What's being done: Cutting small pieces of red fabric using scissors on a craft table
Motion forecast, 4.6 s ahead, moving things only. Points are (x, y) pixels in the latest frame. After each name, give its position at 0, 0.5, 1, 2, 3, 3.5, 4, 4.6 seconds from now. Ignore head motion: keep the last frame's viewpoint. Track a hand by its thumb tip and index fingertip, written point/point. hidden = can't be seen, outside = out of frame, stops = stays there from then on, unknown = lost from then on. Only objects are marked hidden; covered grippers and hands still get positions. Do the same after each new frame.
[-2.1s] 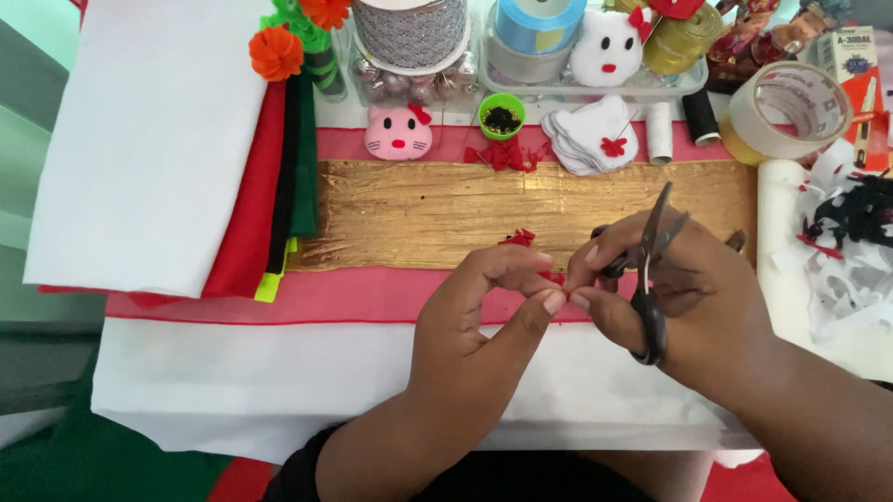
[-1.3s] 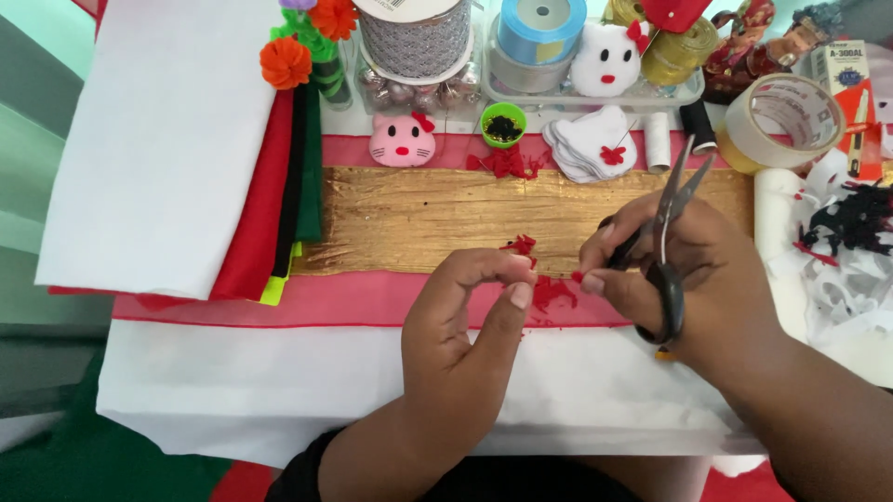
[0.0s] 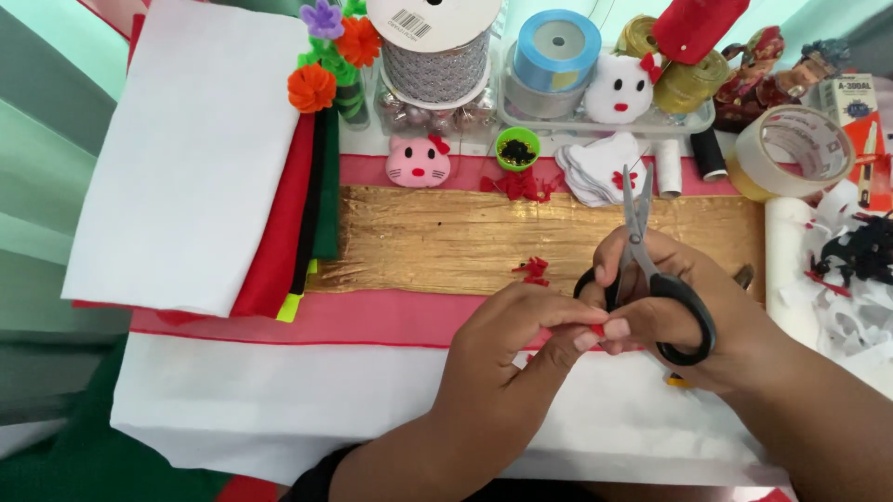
black-handled scissors: (642, 265) (629, 289) (616, 350) (632, 361) (644, 361) stops
tiny red felt piece: (597, 330) (580, 326) (560, 315) (568, 334) hidden hidden hidden hidden
left hand: (588, 334)/(598, 315) (574, 328)/(570, 329) (566, 328)/(558, 334) (572, 344)/(564, 349) (578, 357)/(568, 362) (579, 359)/(566, 366) (583, 359)/(568, 367) (589, 363)/(571, 367)
right hand: (604, 329)/(605, 283) (579, 337)/(584, 308) (596, 410)/(594, 357) (622, 432)/(602, 376) (634, 439)/(608, 381) (643, 436)/(608, 376) (647, 436)/(605, 373) (646, 441)/(616, 380)

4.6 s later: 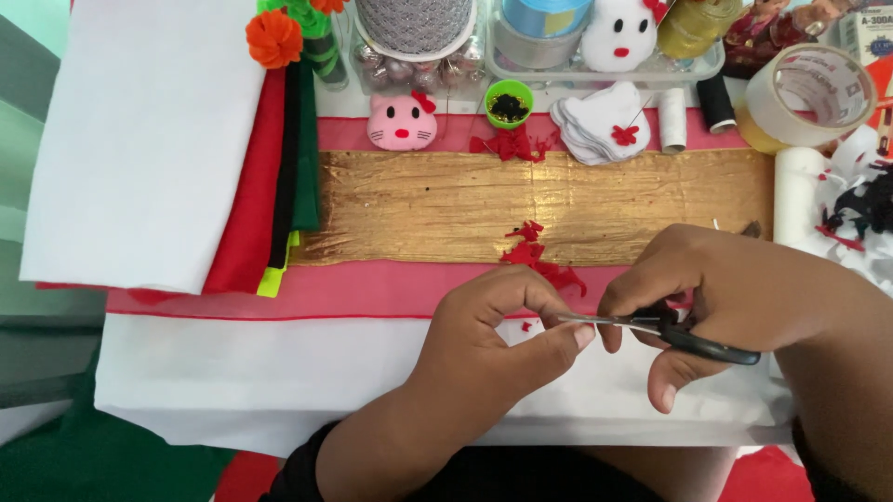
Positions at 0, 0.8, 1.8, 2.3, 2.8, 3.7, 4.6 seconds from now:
black-handled scissors: (653, 326) (617, 293) (686, 93) (685, 91) (686, 108) (726, 86) (719, 123)
left hand: (587, 334)/(569, 339) (581, 322)/(576, 315) (609, 330)/(599, 314) (611, 335)/(600, 321) (618, 346)/(609, 328) (619, 350)/(610, 331) (628, 425)/(629, 383)
right hand: (648, 412)/(616, 349) (592, 306)/(579, 280) (656, 126)/(663, 102) (656, 125)/(669, 98) (658, 143)/(661, 109) (679, 124)/(698, 90) (652, 145)/(706, 57)

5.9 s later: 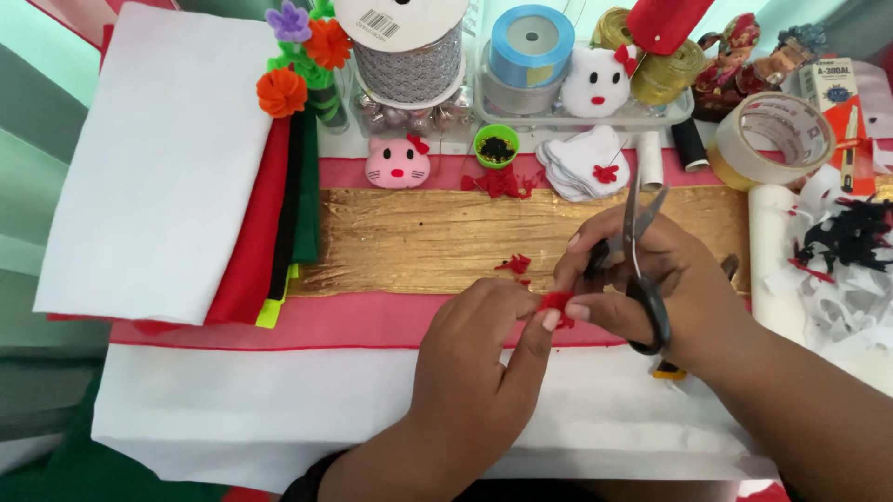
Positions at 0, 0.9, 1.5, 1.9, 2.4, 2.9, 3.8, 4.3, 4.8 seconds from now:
black-handled scissors: (633, 268) (637, 269) (643, 261) (639, 262) (617, 255) (637, 244) (570, 348) (573, 350) (571, 342)
ragged red felt scrap: (557, 304) (561, 313) (554, 311) (553, 309) (554, 308) (552, 300) (504, 290) stops
left hand: (546, 316)/(541, 321) (545, 317)/(540, 329) (545, 320)/(547, 312) (532, 312)/(538, 306) (529, 315)/(541, 298) (524, 326)/(540, 282) (503, 309)/(483, 270) stops
right hand: (573, 308)/(580, 252) (580, 305)/(589, 266) (579, 300)/(598, 268) (578, 304)/(596, 274) (570, 290)/(578, 268) (583, 283)/(592, 246) (539, 399)/(533, 343) (536, 396)/(543, 348) (535, 395)/(561, 352)

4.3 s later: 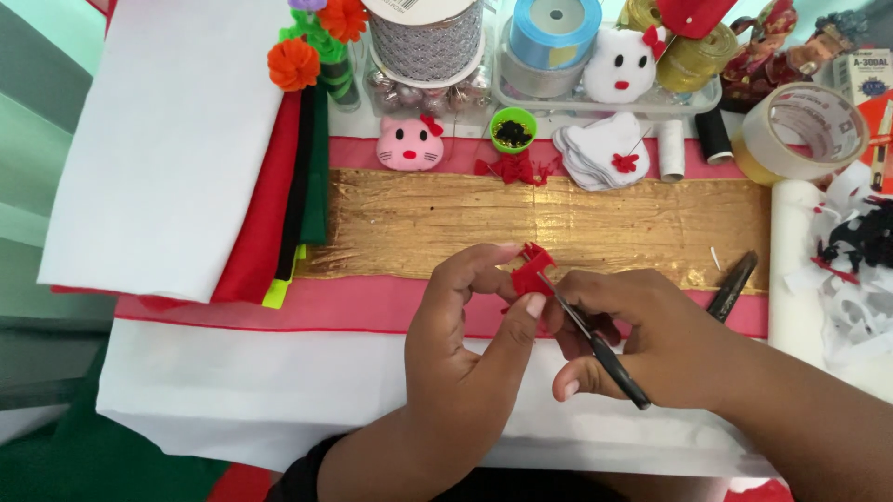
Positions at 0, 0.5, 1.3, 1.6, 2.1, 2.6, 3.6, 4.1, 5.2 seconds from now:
ragged red felt scrap: (532, 275) (529, 276) (524, 279) (537, 282) (542, 281) (541, 294) (536, 303) stops
left hand: (534, 295)/(512, 252) (531, 295)/(508, 252) (522, 296)/(494, 246) (535, 306)/(505, 246) (544, 307)/(511, 241) (515, 295)/(485, 235) (491, 282)/(469, 241) (510, 298)/(471, 236) (528, 309)/(479, 228)
right hand: (554, 387)/(560, 339) (551, 387)/(578, 343) (547, 385)/(570, 346) (552, 384)/(560, 338) (553, 382)/(562, 335) (550, 384)/(577, 345) (572, 391)/(582, 343) (561, 389)/(578, 351) (578, 396)/(578, 348)

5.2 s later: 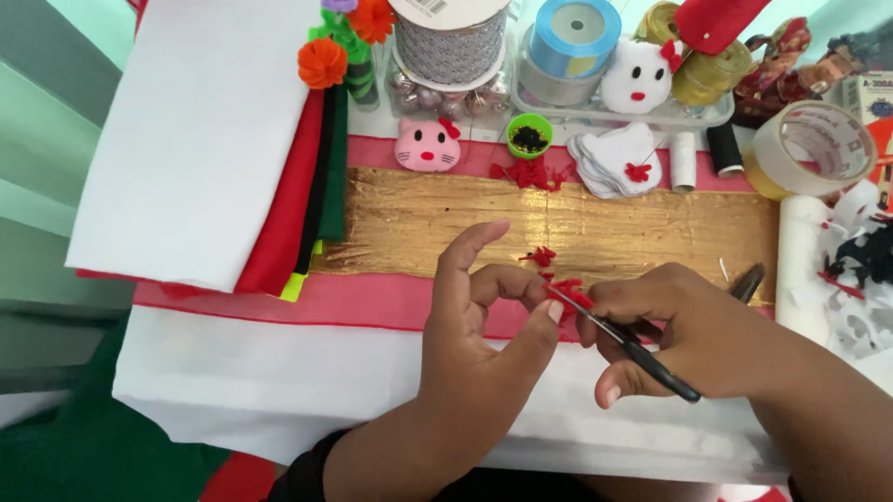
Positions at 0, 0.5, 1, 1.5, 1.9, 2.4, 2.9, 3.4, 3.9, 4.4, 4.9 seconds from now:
left hand: (550, 308)/(504, 229) (550, 303)/(503, 227) (554, 306)/(509, 230) (550, 307)/(517, 232) (546, 305)/(510, 231) (542, 306)/(506, 230) (556, 306)/(512, 231) (563, 309)/(520, 230) (552, 311)/(522, 233) (537, 314)/(510, 236) (554, 326)/(520, 240)
right hand: (594, 396)/(592, 350) (601, 396)/(609, 359) (594, 394)/(608, 354) (590, 393)/(608, 356) (588, 395)/(595, 349) (586, 394)/(598, 346) (597, 396)/(602, 354) (588, 394)/(612, 354) (581, 393)/(601, 349) stops

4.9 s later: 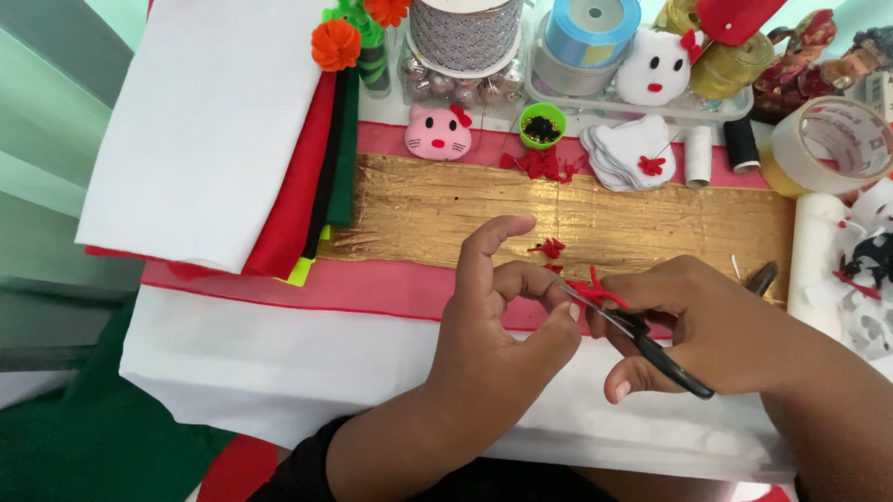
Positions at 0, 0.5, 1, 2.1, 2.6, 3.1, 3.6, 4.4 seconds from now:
black-handled scissors: (635, 337) (635, 332) (629, 323) (619, 329) (622, 329) (621, 327) (618, 326) (612, 331)
left hand: (564, 318)/(532, 230) (572, 309)/(541, 229) (560, 294)/(528, 231) (571, 294)/(542, 245) (577, 298)/(548, 244) (574, 301)/(548, 242) (555, 291)/(533, 231) (560, 286)/(526, 227)
right hand: (600, 393)/(612, 343) (595, 389)/(632, 345) (596, 380)/(612, 334) (583, 383)/(600, 336) (592, 379)/(598, 340) (588, 378)/(590, 337) (583, 378)/(605, 339) (574, 375)/(583, 334)

